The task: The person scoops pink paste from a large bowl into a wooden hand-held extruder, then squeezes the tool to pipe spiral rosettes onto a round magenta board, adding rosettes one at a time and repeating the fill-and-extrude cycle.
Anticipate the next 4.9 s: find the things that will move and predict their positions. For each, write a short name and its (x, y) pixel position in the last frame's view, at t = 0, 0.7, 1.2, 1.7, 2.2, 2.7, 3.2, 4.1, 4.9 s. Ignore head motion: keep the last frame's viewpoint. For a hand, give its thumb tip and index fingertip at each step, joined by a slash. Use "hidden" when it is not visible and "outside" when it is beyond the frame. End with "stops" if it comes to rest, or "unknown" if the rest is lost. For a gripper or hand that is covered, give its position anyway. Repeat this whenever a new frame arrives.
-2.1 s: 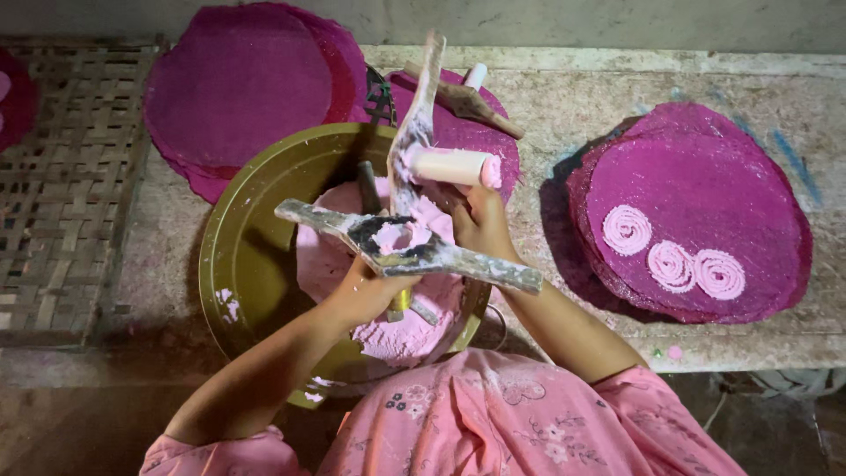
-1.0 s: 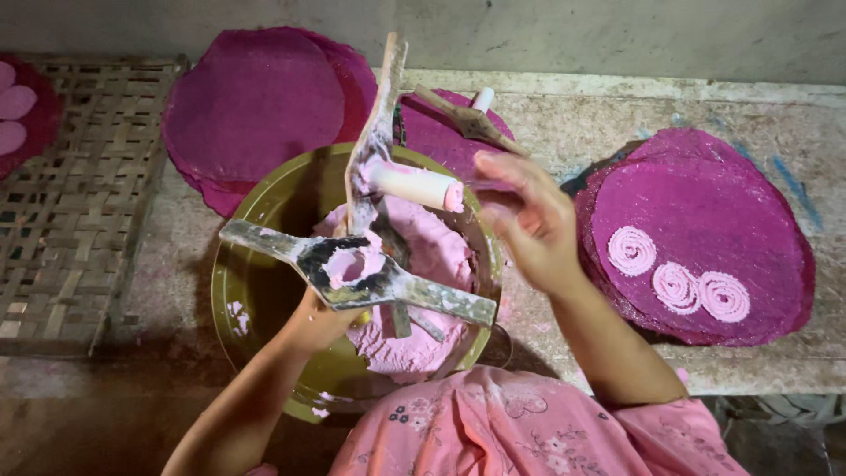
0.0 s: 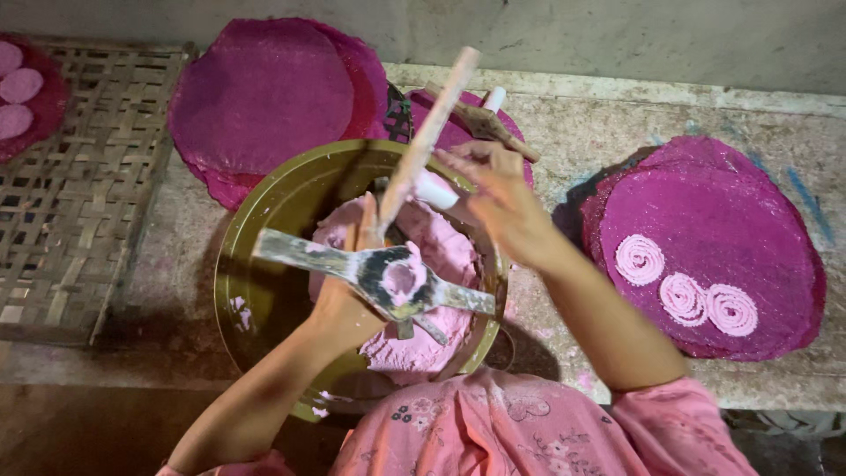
grey wooden extruder with gold barrel: (395, 282) (365, 237) (400, 241) (395, 202) (331, 166) (504, 186) (471, 167) (478, 163) (478, 163)
pale wooden plunger with white piston: (416, 161) (351, 135) (421, 134) (414, 117) (344, 68) (401, 78) (419, 123) (620, 222) (449, 240)
dark wooden extruder with orange barrel: (404, 327) (404, 327) (404, 327) (404, 327) (404, 327) (404, 327) (404, 327) (383, 218) (391, 321)
left hand: (417, 289)/(370, 199) (385, 244)/(308, 177) (413, 235)/(361, 164) (393, 232)/(369, 164) (360, 180)/(359, 160) (428, 171)/(394, 99) (398, 180)/(421, 185) (346, 253)/(339, 204) (416, 320)/(417, 296)
right hand: (478, 204)/(449, 164) (447, 249)/(433, 235) (453, 245)/(422, 205) (462, 237)/(424, 217) (446, 261)/(416, 238) (540, 246)/(530, 209) (487, 182)/(478, 159) (593, 276)/(589, 245) (444, 310)/(428, 276)

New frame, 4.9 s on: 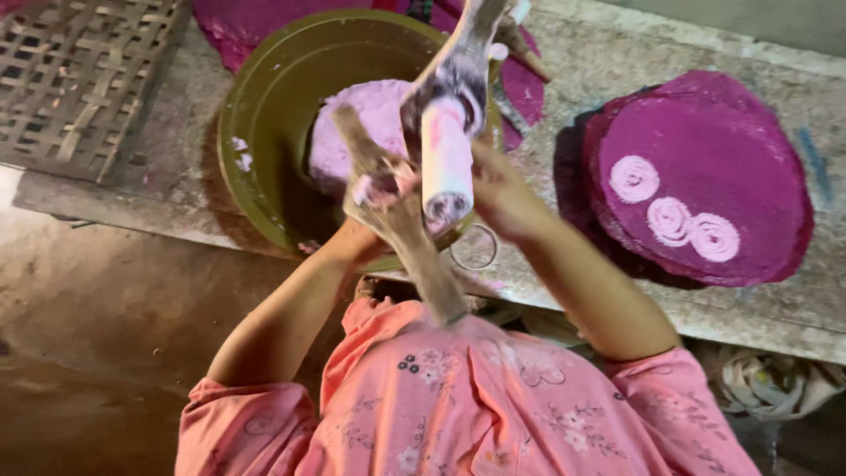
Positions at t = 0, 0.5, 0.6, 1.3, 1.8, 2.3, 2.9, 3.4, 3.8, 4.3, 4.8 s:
pale wooden plunger with white piston: (452, 99) (272, 62) (260, 53) (269, 66) (280, 60) (391, 90) (389, 15) outside (429, 73) (415, 69) (418, 58)
dark wooden extruder with orange barrel: (386, 198) (194, 117) (191, 113) (183, 111) (191, 110) (266, 112) (293, 53) (301, 31) (306, 88) (290, 91) (279, 62)
flat metal knife: hidden hidden hidden hidden (416, 239) (435, 149) (406, 135) (405, 158) (438, 156) (415, 137) (391, 127)
left hand: (410, 198)/(414, 176) (289, 141)/(268, 112) (289, 139)/(271, 116) (291, 147)/(264, 109) (297, 142)/(264, 96) (362, 178)/(338, 99) (358, 108)/(317, 23) (357, 87)/outside (367, 134)/(350, 54) (352, 153)/(354, 106) (362, 135)/(350, 51)
right hand: (438, 168)/(427, 140) (396, 168)/(399, 152) (395, 177)/(401, 161) (353, 212)/(346, 184) (429, 253)/(414, 242) (453, 164)/(456, 155) (420, 168)/(416, 138) (411, 176)/(408, 158) (438, 163)/(447, 165) (461, 178)/(459, 165) (435, 168)/(429, 146)

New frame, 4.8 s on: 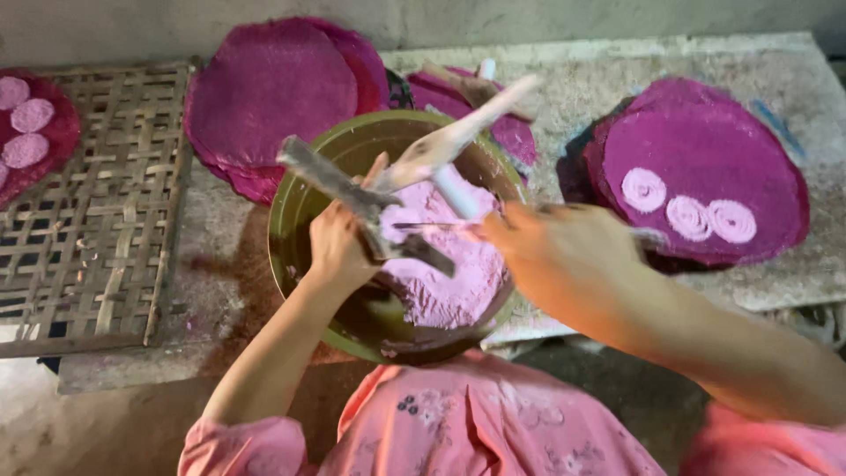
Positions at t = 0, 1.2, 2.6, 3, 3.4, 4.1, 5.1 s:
pale wooden plunger with white piston: (438, 149) (321, 18) (812, 175) outside (793, 182) (703, 160) (707, 141)
dark wooden extruder with orange barrel: (374, 216) (314, 95) (731, 175) (806, 183) (719, 187) (668, 178) (668, 159)
flat metal knife: (456, 227) (420, 265) (391, 303) stops
round magenta mesh board: (703, 175) (703, 175) (703, 175) (678, 184) (684, 183) (702, 172) (702, 172)
left hand: (400, 227)/(378, 161) (301, 82)/(309, 55) (746, 184)/(736, 146) (620, 147)/(612, 134) (596, 193)/(555, 169) (608, 106)/(625, 94) (604, 76)/(622, 75)
right hand: (501, 248)/(486, 229) (431, 287)/(421, 254) (830, 260)/(736, 219) (842, 260)/(789, 214) (822, 231)/(731, 220) (743, 191)/(722, 236) (739, 172)/(718, 207)

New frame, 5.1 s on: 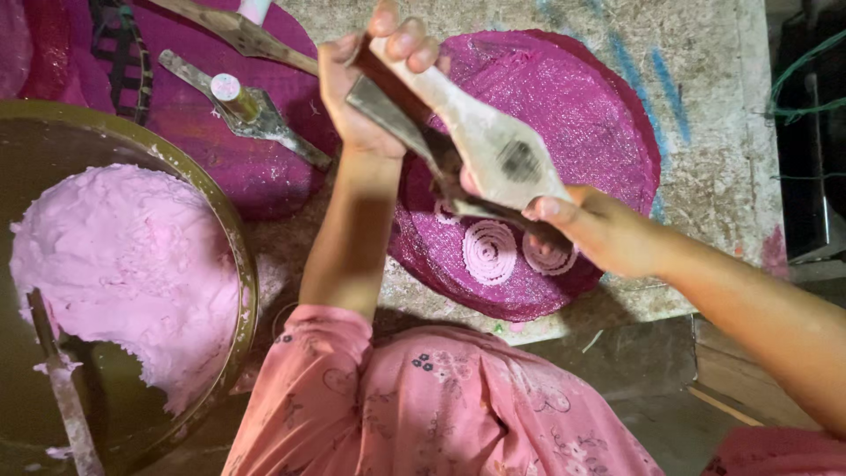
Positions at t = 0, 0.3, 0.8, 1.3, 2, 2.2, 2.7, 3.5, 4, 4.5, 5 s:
pale wooden plunger with white piston: (508, 156) (539, 174) (484, 180) (586, 159) (656, 165) (700, 176) (718, 226) (754, 253) (653, 196) (522, 174) (498, 160)
dark wooden extruder with orange barrel: (456, 178) (486, 201) (435, 204) (525, 179) (589, 170) (626, 176) (642, 205) (673, 224) (587, 200) (477, 198) (463, 182)
left hand: (351, 40)/(377, 42) (384, 77)/(412, 71) (331, 70)/(359, 73) (431, 35)/(474, 46) (520, 201)/(524, 198) (502, 160)/(512, 149) (443, 230)/(465, 185) (494, 198)/(509, 181) (207, 235)/(202, 202) (358, 85)/(399, 93) (352, 74)/(376, 94)
right hand: (546, 202)/(534, 231) (582, 216)/(568, 256) (534, 224)/(532, 265) (623, 211)/(584, 216) (680, 222)/(618, 219) (722, 242)/(646, 202) (731, 287)/(629, 237) (746, 321)/(647, 262) (689, 265)/(599, 223) (560, 203)/(544, 238) (532, 188)/(539, 214)

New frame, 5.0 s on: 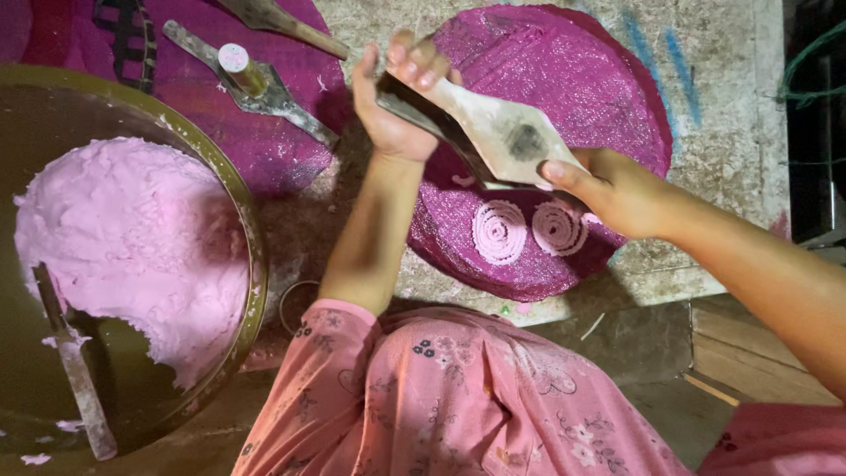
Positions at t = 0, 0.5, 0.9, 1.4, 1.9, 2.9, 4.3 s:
pale wooden plunger with white piston: (513, 139) (525, 129) (527, 153) (475, 139) (558, 125) (580, 157) (677, 213)
dark wooden extruder with orange barrel: (476, 161) (480, 150) (482, 176) (434, 167) (513, 149) (534, 177) (627, 207)
left hand: (365, 45)/(390, 66) (368, 25)/(401, 46) (369, 58)/(403, 72) (315, 38)/(349, 55) (414, 18)/(443, 34) (444, 34)/(476, 55) (469, 217)/(465, 209)
right hand: (546, 168)/(550, 196) (560, 160)/(570, 201) (567, 182)/(581, 231) (519, 168)/(535, 211) (590, 157)/(603, 198) (620, 188)/(616, 243) (699, 270)/(626, 223)

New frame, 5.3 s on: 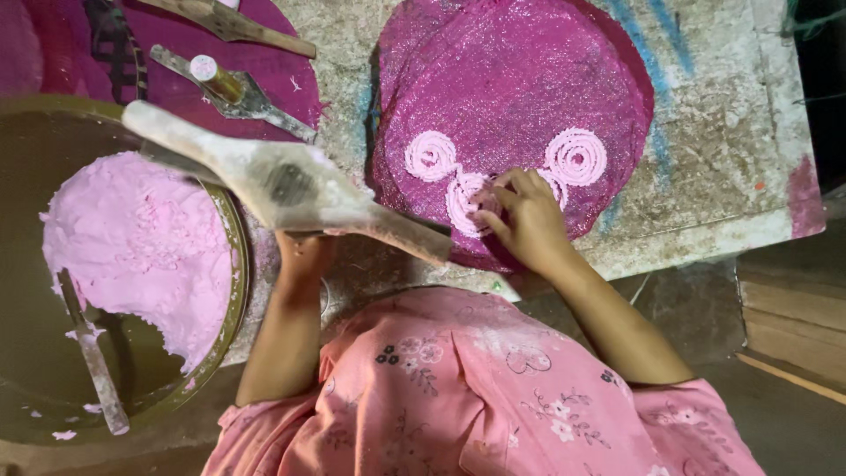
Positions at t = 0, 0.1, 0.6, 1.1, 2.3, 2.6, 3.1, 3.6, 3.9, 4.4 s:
pale wooden plunger with white piston: (284, 184) (273, 201) (264, 210) (254, 210) (102, 194) (364, 125) (445, 124) (433, 107) (458, 115) (455, 132)
dark wooden extruder with orange barrel: (198, 169) (184, 191) (176, 202) (168, 206) (65, 251) (321, 168) (418, 149) (402, 132) (429, 144) (425, 161)
left hand: (339, 202)/(327, 176) (329, 203)/(313, 184) (324, 207)/(315, 187) (316, 206)/(299, 188) (162, 237)/(106, 200) (241, 232)/(224, 67) (275, 54)/(317, 81) (261, 41)/(306, 66) (287, 55)/(326, 76) (290, 69)/(325, 90)
right hand: (475, 212)/(481, 199) (472, 216)/(481, 202) (470, 207)/(482, 196) (451, 154)/(467, 140) (191, 229)/(164, 213) (461, 170)/(442, 217) (496, 131)/(506, 146) (478, 117)/(493, 140) (500, 121)/(512, 146) (502, 135)/(514, 162)

